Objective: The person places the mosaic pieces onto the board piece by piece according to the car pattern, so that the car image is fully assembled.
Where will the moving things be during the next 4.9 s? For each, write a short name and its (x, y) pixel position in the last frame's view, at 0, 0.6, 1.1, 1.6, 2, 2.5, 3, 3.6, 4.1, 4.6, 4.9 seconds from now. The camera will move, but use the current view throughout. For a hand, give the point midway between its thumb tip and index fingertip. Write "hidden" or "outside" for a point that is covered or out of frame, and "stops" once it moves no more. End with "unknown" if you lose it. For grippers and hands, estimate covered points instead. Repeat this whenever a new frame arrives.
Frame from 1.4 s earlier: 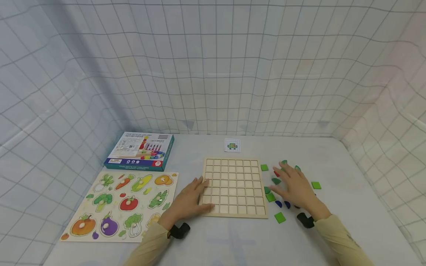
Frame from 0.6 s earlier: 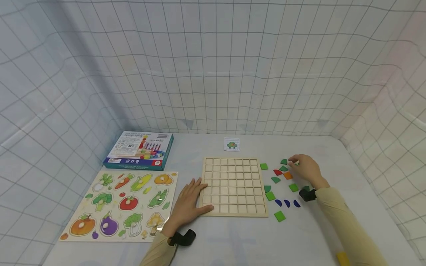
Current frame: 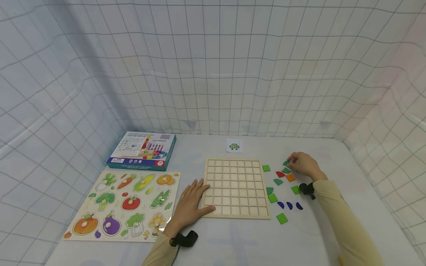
dark green quarter-circle tile: (286, 163) (285, 162) (252, 168) (229, 175) stops
right hand: (281, 164) (279, 162) (245, 168) (224, 174) (220, 174) (221, 175) (221, 176) (230, 172) (256, 162) (259, 167) (259, 168)

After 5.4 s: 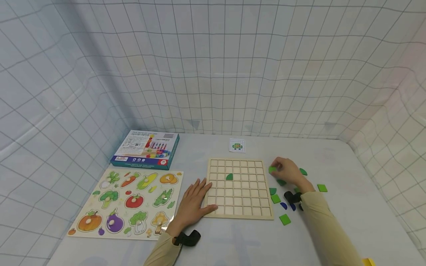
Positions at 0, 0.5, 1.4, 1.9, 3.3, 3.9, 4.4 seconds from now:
light green square tile: (272, 169) (272, 171) (240, 176) stops
right hand: (265, 170) (264, 171) (234, 175) (231, 175) (240, 176) (281, 170) (292, 171)

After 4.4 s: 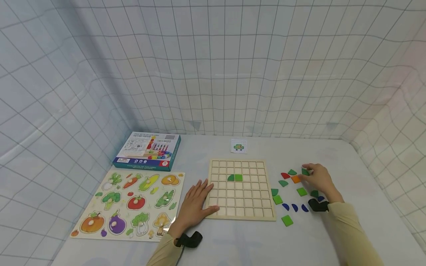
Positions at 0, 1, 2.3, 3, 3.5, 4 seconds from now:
dark green quarter-circle tile: (306, 172) (306, 173) (260, 175) (246, 178) stops
right hand: (294, 172) (298, 175) (254, 176) (240, 177) stops

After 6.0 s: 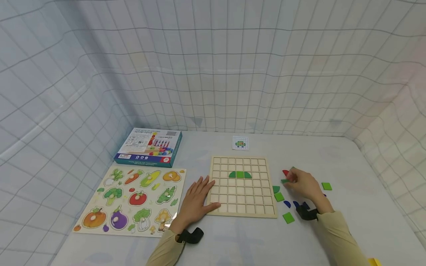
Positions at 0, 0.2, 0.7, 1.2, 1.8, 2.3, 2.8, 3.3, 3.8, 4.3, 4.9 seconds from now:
dark green quarter-circle tile: (284, 181) (283, 180) (256, 178) (230, 184) (223, 182) stops
right hand: (279, 183) (275, 180) (249, 178) (223, 182) (217, 180) (219, 180) (221, 181) (241, 181) (270, 187) (273, 197) (274, 198)

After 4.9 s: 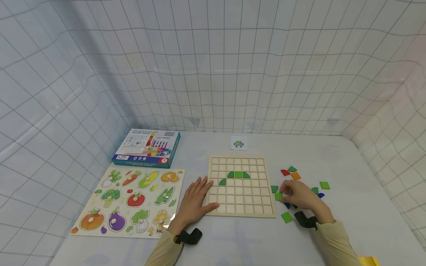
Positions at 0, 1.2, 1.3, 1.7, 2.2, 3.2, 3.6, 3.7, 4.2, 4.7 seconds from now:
light green square tile: (279, 197) (275, 190) (271, 189) (251, 185) (233, 181) stops
right hand: (273, 197) (268, 192) (264, 191) (245, 186) (228, 182) (225, 180) (225, 181) (225, 181) (253, 172) (286, 174)

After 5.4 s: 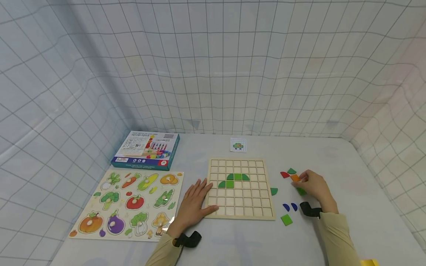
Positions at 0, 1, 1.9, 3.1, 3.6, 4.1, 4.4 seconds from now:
orange square tile: (295, 178) (293, 179) (270, 179) (238, 184) stops
right hand: (290, 182) (288, 181) (264, 179) (232, 182) (232, 183) (237, 183) (256, 177)

